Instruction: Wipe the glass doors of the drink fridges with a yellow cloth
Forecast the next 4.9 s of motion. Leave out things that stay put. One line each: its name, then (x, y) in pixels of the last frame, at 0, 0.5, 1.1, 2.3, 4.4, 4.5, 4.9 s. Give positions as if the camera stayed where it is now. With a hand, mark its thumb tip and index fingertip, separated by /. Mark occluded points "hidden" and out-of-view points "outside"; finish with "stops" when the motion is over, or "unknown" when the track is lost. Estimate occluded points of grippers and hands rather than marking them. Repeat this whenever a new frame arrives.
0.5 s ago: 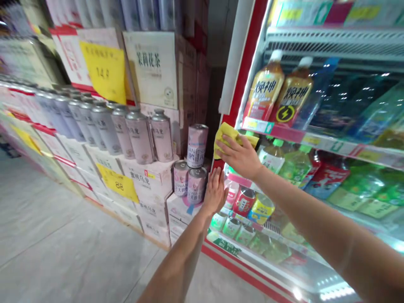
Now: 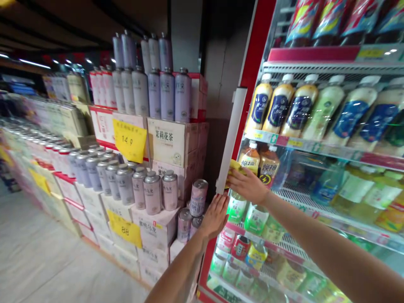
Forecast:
yellow cloth with black trim: (236, 171) (248, 146) (263, 133) (224, 190) (252, 287) outside hidden
left hand: (228, 214)/(229, 198) (233, 208)/(242, 190) (236, 189)/(242, 169) (218, 147)/(227, 127) unknown
right hand: (231, 186)/(225, 185) (244, 159)/(233, 158) (258, 147)/(244, 142) (225, 199)/(215, 188) (228, 262)/(241, 259) unknown

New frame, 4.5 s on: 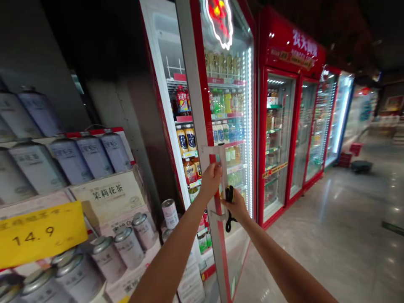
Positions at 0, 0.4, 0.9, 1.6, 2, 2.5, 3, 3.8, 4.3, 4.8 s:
yellow cloth with black trim: (227, 195) (267, 170) (292, 101) outside (296, 16) outside outside (377, 37) (367, 117) (346, 192)
red-framed glass fridge door: (227, 143) (240, 142) (250, 132) (261, 132) (266, 124) (258, 116) (261, 117) (281, 131) (288, 127) (289, 123)
left hand: (223, 166)/(223, 167) (234, 171)/(239, 162) (256, 164)/(264, 149) (280, 162)/(296, 151) (290, 129)/(303, 107) (291, 119)/(300, 97) (296, 118)/(307, 98) (332, 145)/(355, 119) (341, 137)/(358, 113) (345, 143)/(372, 122)

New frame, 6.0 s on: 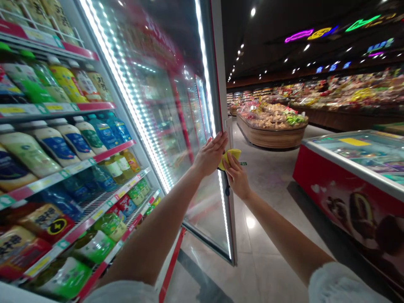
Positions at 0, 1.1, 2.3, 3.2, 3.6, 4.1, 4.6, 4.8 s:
yellow cloth with black trim: (230, 159) (215, 120) outside outside (159, 8) (145, 18) (137, 20) (124, 42)
red-framed glass fridge door: (177, 122) (173, 121) (158, 111) stops
left hand: (220, 153)/(228, 140) (187, 134)/(191, 120) (168, 79)/(163, 61) (150, 60)/(146, 42) (144, 69)/(139, 53) (139, 77)/(135, 63) (140, 82)/(134, 68) (140, 85)/(134, 71)
right hand: (228, 172)/(220, 162) (215, 134)/(205, 125) outside (164, 5)/outside (154, 24)/(149, 9) (139, 32)/(134, 17) (133, 35)/(128, 20) (124, 53)/(120, 45)

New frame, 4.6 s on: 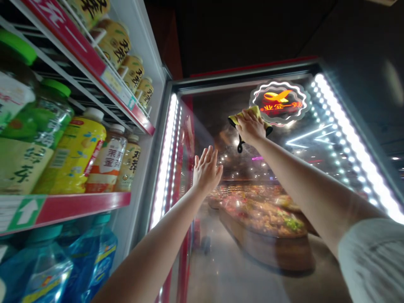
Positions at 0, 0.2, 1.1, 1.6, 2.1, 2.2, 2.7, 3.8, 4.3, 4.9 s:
yellow cloth with black trim: (249, 118) (219, 128) (186, 127) (186, 139) (199, 147) (219, 136) (257, 126) (317, 124) (330, 125) (346, 158)
left hand: (220, 166)/(218, 150) (218, 170)/(216, 154) (209, 179)/(209, 162) (190, 185)/(186, 170) (188, 179)/(185, 165) (193, 176)/(191, 161) (217, 171)/(213, 153) (274, 168)/(272, 148) (298, 171)/(298, 149) (302, 177)/(299, 155)
right hand: (235, 126)/(232, 117) (213, 136)/(208, 130) (180, 137)/(173, 134) (179, 152)/(172, 149) (193, 158)/(185, 152) (209, 149)/(201, 142) (242, 142)/(236, 132) (300, 134)/(294, 122) (314, 136)/(316, 120) (331, 160)/(325, 144)

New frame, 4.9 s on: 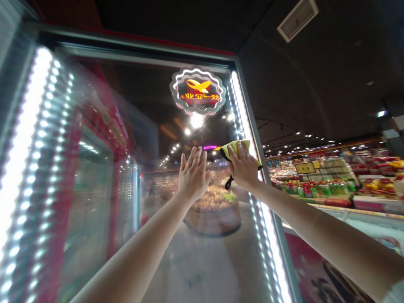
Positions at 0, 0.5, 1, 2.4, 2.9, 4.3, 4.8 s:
yellow cloth with black trim: (238, 152) (234, 150) (224, 151) (145, 175) (99, 170) (161, 171) (200, 166)
left hand: (207, 170)/(207, 151) (194, 174)/(193, 155) (178, 189)/(177, 168) (87, 237)/(85, 208) (55, 247)/(51, 216) (100, 225)/(97, 198) (151, 214)/(147, 189)
right hand: (229, 154)/(228, 141) (224, 157)/(219, 146) (212, 159)/(208, 147) (132, 187)/(122, 176) (80, 185)/(65, 175) (146, 192)/(138, 180) (186, 180)/(183, 166)

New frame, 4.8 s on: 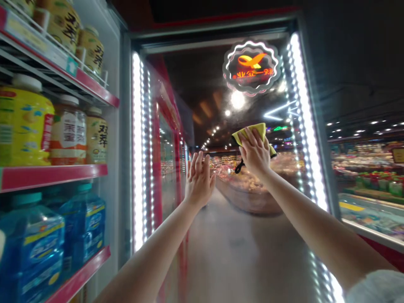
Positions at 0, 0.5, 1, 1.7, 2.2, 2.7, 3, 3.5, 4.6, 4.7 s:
yellow cloth with black trim: (253, 138) (278, 144) (300, 155) (303, 174) (301, 169) (286, 167) (250, 183) (227, 178) (206, 174) (191, 176)
left hand: (212, 175)/(209, 155) (242, 176)/(243, 154) (257, 177)/(257, 152) (267, 180)/(269, 156) (256, 189)/(259, 165) (224, 195)/(225, 173) (210, 198)/(210, 175) (213, 198)/(212, 177) (219, 195)/(218, 170) (212, 195)/(205, 171)
right hand: (239, 151)/(235, 138) (263, 153)/(261, 140) (288, 157)/(285, 145) (292, 175)/(287, 161) (290, 176)/(283, 163) (273, 173)/(269, 161) (243, 190)/(234, 182) (223, 178)/(219, 164) (243, 176)/(237, 165) (244, 177)/(238, 166)

